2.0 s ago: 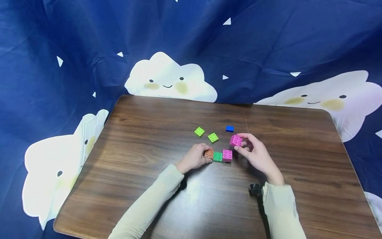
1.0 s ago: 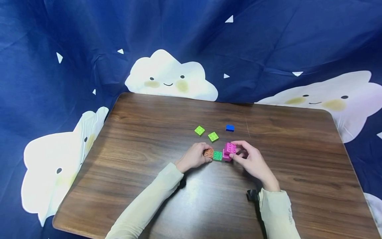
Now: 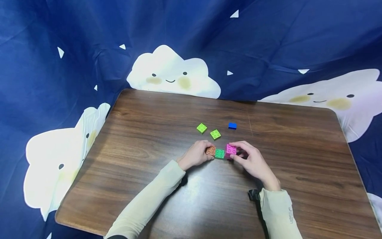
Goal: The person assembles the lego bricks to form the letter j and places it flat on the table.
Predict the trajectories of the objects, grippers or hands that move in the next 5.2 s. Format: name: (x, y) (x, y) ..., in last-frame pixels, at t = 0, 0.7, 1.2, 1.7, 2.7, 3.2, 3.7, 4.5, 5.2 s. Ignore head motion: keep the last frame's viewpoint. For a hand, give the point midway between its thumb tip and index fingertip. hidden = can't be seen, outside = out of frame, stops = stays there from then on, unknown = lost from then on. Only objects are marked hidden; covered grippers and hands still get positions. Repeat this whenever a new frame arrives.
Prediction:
right hand: (235, 149) (233, 149) (233, 150) (232, 151) (232, 151) (232, 150) (236, 142) (225, 135) (220, 134)

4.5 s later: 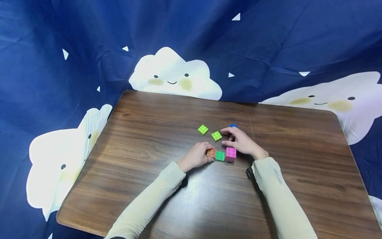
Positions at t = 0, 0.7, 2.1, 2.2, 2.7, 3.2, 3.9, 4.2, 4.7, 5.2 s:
lime green square brick: (217, 136) (217, 136) (220, 136) (222, 136) (225, 136) (231, 130) (235, 127) (236, 128) (238, 133) (235, 143)
right hand: (226, 137) (221, 136) (226, 137) (227, 137) (231, 136) (234, 131) (239, 128) (240, 128) (242, 134) (239, 143)

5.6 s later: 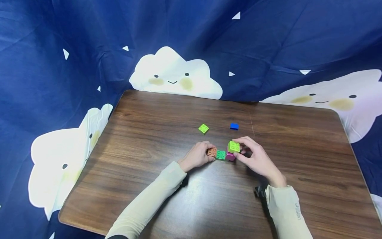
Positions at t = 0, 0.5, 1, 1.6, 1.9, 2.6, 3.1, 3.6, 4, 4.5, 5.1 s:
left hand: (220, 154) (219, 154) (219, 154) (220, 154) (220, 154) (220, 154) (220, 154) (220, 154) (220, 155) (221, 155) (208, 132)
right hand: (238, 147) (236, 148) (236, 149) (236, 149) (236, 150) (235, 150) (234, 151) (234, 150) (236, 155) (233, 156) (231, 156)

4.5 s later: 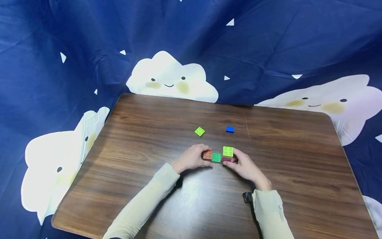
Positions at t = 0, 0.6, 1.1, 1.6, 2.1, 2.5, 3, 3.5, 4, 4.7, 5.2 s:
lime green square brick: (199, 131) (199, 131) (200, 132) (199, 137) (197, 140) (196, 140) (197, 140) (206, 137) (217, 141) (225, 146) (226, 147)
left hand: (217, 157) (204, 135) (206, 135) (204, 138) (203, 140) (203, 140) (203, 140) (213, 138) (224, 140) (232, 147) (233, 148)

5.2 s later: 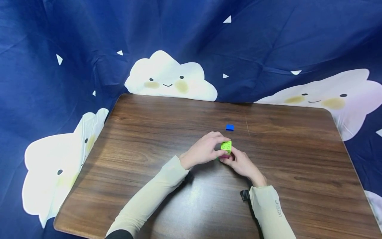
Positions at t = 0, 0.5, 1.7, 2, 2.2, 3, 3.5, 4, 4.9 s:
left hand: (233, 146) (233, 147) (231, 147) (231, 147) (232, 147) (232, 147) (232, 147) (217, 143) (213, 154)

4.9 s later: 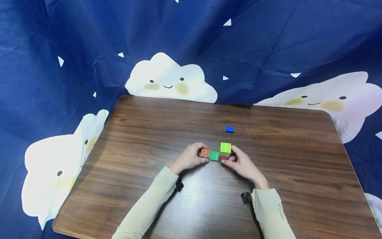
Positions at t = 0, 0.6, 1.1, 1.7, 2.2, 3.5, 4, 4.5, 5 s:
pink square brick: (224, 156) (225, 155) (224, 152) (224, 149) (224, 146) stops
lime green square brick: (225, 153) (225, 152) (225, 147) (225, 143) (225, 139) stops
lime green square brick: (226, 147) (226, 146) (226, 140) (226, 136) (226, 133) stops
right hand: (228, 156) (229, 155) (228, 153) (229, 151) (230, 150) (230, 151) (231, 150) (236, 146) (238, 131)

